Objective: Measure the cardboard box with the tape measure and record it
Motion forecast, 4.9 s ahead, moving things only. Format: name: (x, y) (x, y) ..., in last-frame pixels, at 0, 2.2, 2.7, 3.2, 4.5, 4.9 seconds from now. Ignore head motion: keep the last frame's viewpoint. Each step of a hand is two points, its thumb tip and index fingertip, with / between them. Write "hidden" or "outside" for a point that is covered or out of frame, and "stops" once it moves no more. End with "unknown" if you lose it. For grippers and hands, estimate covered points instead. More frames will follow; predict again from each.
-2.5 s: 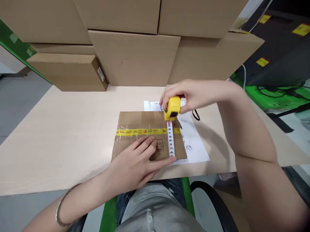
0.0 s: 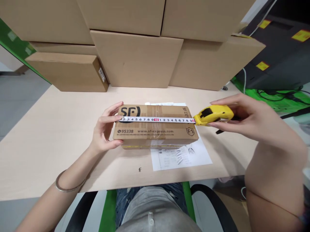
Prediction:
small SF cardboard box with yellow tape: (156, 126) (156, 145) (153, 143) (149, 143) (148, 140) (148, 140)
yellow tape measure: (214, 115) (148, 144) (141, 141) stops
black pen: (184, 128) (184, 128) (174, 113) hidden (198, 114) (200, 112)
left hand: (125, 145)/(121, 119) (128, 126)/(131, 122) (128, 125)/(131, 123) (127, 124)/(128, 125) (123, 120)/(126, 119) (124, 119)/(126, 118)
right hand: (212, 126)/(211, 106) (143, 140)/(146, 129) (176, 120)/(184, 124) (178, 134)/(182, 139) (179, 115)/(186, 117) (183, 117)/(189, 117)

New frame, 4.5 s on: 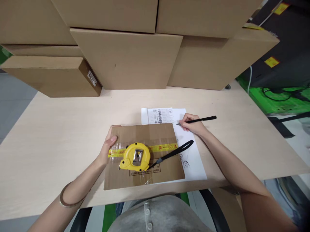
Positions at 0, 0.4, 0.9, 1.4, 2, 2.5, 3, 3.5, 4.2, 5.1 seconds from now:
yellow tape measure: (136, 157) (136, 157) (136, 157) (136, 157) (136, 157) (136, 157) (136, 157) (138, 156) (123, 147) (176, 139)
black pen: (198, 120) (199, 118) (199, 119) (197, 119) (200, 118) (200, 118) (172, 121) (166, 117) stops
left hand: (117, 135)/(121, 131) (118, 135)/(120, 130) (118, 135)/(121, 129) (119, 135)/(121, 129) (119, 134)/(121, 130) (119, 134)/(121, 130) (117, 136)/(118, 122) (103, 145)/(119, 140) unknown
right hand: (177, 122)/(185, 123) (181, 123)/(188, 123) (179, 120)/(186, 122) (176, 121)/(184, 123) (179, 120)/(188, 122) (180, 120)/(188, 122) (171, 128)/(181, 134) (135, 163)/(142, 133) (117, 159)/(106, 143) (170, 150)/(163, 137)

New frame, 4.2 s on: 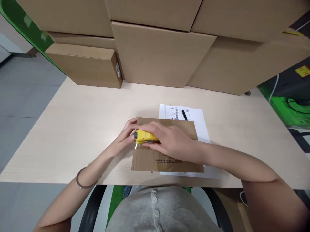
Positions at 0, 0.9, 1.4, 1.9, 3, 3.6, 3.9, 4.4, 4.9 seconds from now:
small SF cardboard box with yellow tape: hidden (167, 144) (170, 147) (167, 144) (166, 143) (172, 145) (166, 142) (172, 135) (171, 137)
yellow tape measure: (146, 136) (199, 135) (176, 145) (198, 168) (186, 108) (208, 158) (210, 131) (233, 152) (147, 128)
right hand: (145, 145)/(137, 130) (195, 144)/(189, 131) (174, 150)/(165, 150) (202, 170)/(193, 174) (191, 113)/(181, 110) (212, 162)/(204, 152) (209, 132)/(207, 131) (228, 163)/(224, 148) (152, 137)/(136, 126)

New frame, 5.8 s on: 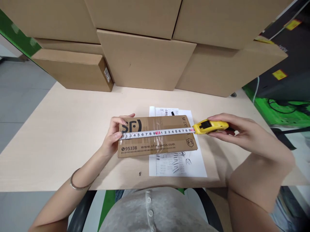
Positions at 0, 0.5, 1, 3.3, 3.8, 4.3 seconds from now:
small SF cardboard box with yellow tape: (156, 136) (157, 136) (149, 143) (150, 141) hidden hidden
yellow tape measure: (211, 126) (173, 130) (147, 118) (148, 152) stops
black pen: (173, 113) hidden hidden (204, 123) (204, 123) (193, 114)
left hand: (122, 133)/(123, 126) (120, 133)/(124, 125) (123, 136)/(124, 116) (130, 122)/(134, 122) unknown
right hand: (212, 135)/(204, 121) (175, 140)/(161, 124) (146, 135)/(126, 113) (182, 124)/(190, 126) (183, 123)/(191, 126) (184, 121)/(191, 129)

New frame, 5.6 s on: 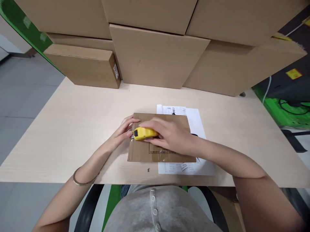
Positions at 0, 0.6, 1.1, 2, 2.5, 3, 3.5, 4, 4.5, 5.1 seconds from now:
small SF cardboard box with yellow tape: (161, 138) (160, 137) (161, 137) (163, 138) (161, 137) (161, 138) (161, 138) (161, 138) (161, 137) (167, 130)
yellow tape measure: (145, 133) (206, 137) (191, 132) (215, 165) (188, 147) (180, 103) (179, 104) (189, 159) (199, 120) (192, 117)
left hand: (131, 132)/(138, 122) (132, 132)/(138, 121) (131, 132)/(138, 121) (169, 174)/(178, 156) (173, 170)/(180, 159) (174, 169)/(192, 162) (174, 171)/(191, 162) (172, 164)/(200, 171) (129, 116)/(139, 118) (134, 128)/(138, 114)
right hand: (147, 141)/(139, 128) (208, 144)/(204, 128) (192, 140)/(189, 128) (222, 169)/(212, 166) (196, 152)/(189, 150) (188, 110)/(181, 105) (186, 111)/(181, 103) (206, 160)/(187, 159) (201, 122)/(198, 124) unknown

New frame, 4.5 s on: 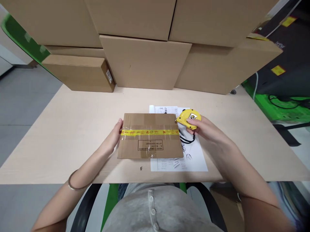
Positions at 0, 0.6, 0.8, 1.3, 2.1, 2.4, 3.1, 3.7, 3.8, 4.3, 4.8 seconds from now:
small SF cardboard box with yellow tape: (150, 135) (153, 127) (152, 127) (153, 127) (152, 126) (152, 126) (153, 125) (149, 138) (149, 140) (148, 137) (147, 136)
yellow tape measure: (189, 119) (180, 115) (176, 114) (139, 118) (206, 122) (205, 119) (186, 117) (147, 106) (151, 118) (148, 139) (147, 138)
left hand: (119, 117)/(130, 119) (121, 127)/(126, 113) (100, 118)/(125, 115) (116, 119)/(123, 116) (119, 120)/(123, 117) (120, 121)/(124, 117) (119, 122)/(125, 116) (127, 130)/(126, 111) (128, 122)/(131, 115) (129, 119)/(135, 120) (129, 117)/(134, 120)

